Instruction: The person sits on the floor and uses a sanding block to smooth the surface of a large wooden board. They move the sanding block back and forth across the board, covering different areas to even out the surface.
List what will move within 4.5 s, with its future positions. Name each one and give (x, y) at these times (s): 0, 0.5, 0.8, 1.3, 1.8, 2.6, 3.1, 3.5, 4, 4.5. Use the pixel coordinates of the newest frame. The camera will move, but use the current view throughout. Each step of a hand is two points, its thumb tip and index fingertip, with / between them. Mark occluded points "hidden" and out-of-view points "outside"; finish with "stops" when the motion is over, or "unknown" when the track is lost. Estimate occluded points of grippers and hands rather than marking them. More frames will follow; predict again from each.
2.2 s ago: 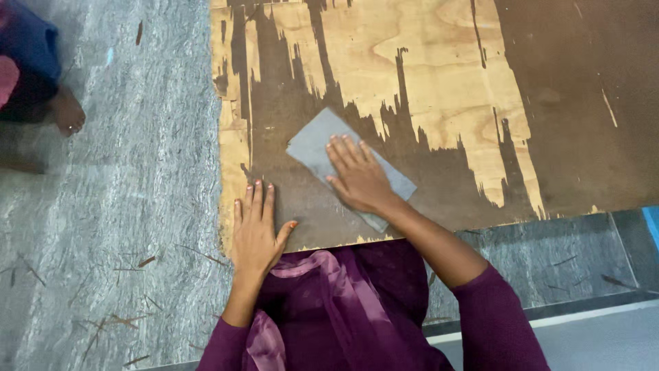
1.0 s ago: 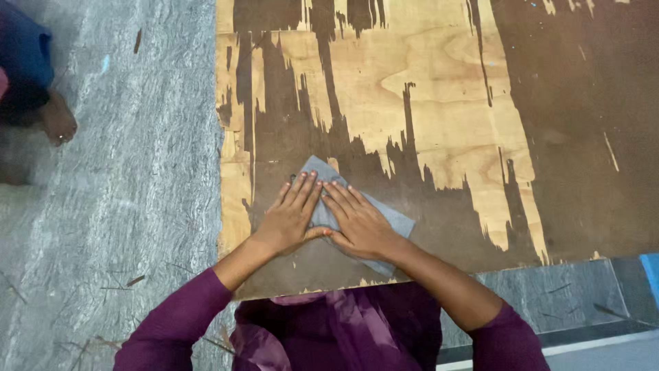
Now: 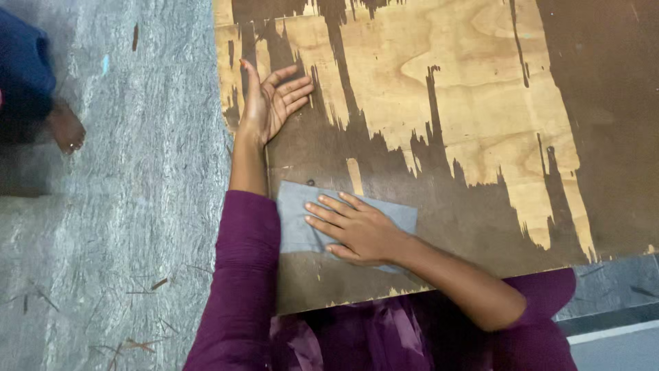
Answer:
folded grey sandpaper sheet: (345, 225) (358, 176) (365, 211) (383, 177) (424, 239) (476, 230) (497, 198) (458, 218) (447, 169) (500, 216)
left hand: (243, 64)/(296, 69) (361, 133)/(354, 107) (377, 139)/(385, 130) (317, 100)/(351, 101) (380, 114)/(382, 107) (437, 243)/(447, 189) (438, 235)/(445, 183) (424, 187)/(421, 142) (424, 186)/(424, 138) (475, 236)/(481, 185)
right hand: (329, 247)/(309, 217) (338, 189)/(334, 160) (346, 232)/(335, 194) (352, 175)/(355, 135) (399, 255)/(404, 211) (441, 238)/(464, 204) (470, 192)/(495, 163) (427, 221)/(442, 185) (418, 170)/(433, 136) (535, 221)/(516, 205)

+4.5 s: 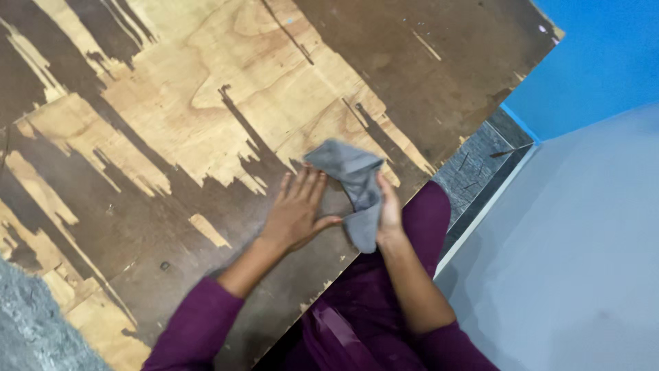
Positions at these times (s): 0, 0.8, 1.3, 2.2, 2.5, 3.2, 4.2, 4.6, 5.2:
folded grey sandpaper sheet: (355, 185) (402, 76) (453, 76) (412, 61) (456, 57) (420, 119) (446, 75) (433, 113) (414, 71)
left hand: (343, 220)/(324, 171) (402, 195)/(398, 155) (403, 194)/(400, 153) (400, 174)/(396, 140) (401, 170)/(394, 142) (406, 178)/(392, 138) stops
right hand: (380, 175)/(362, 169) (380, 72)/(389, 48) (434, 64)/(453, 46) (392, 56)/(397, 33) (437, 45)/(452, 24) (400, 117)/(410, 89) (426, 63)/(443, 45) (415, 105)/(430, 82) (393, 66)/(401, 41)

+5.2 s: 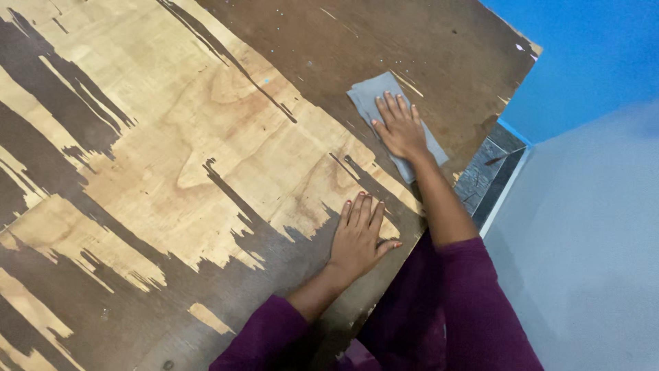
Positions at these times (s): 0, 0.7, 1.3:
folded grey sandpaper sheet: (395, 126) (413, 174) (400, 123)
right hand: (374, 122)/(379, 97) (394, 171)/(402, 145) (380, 116)/(388, 93)

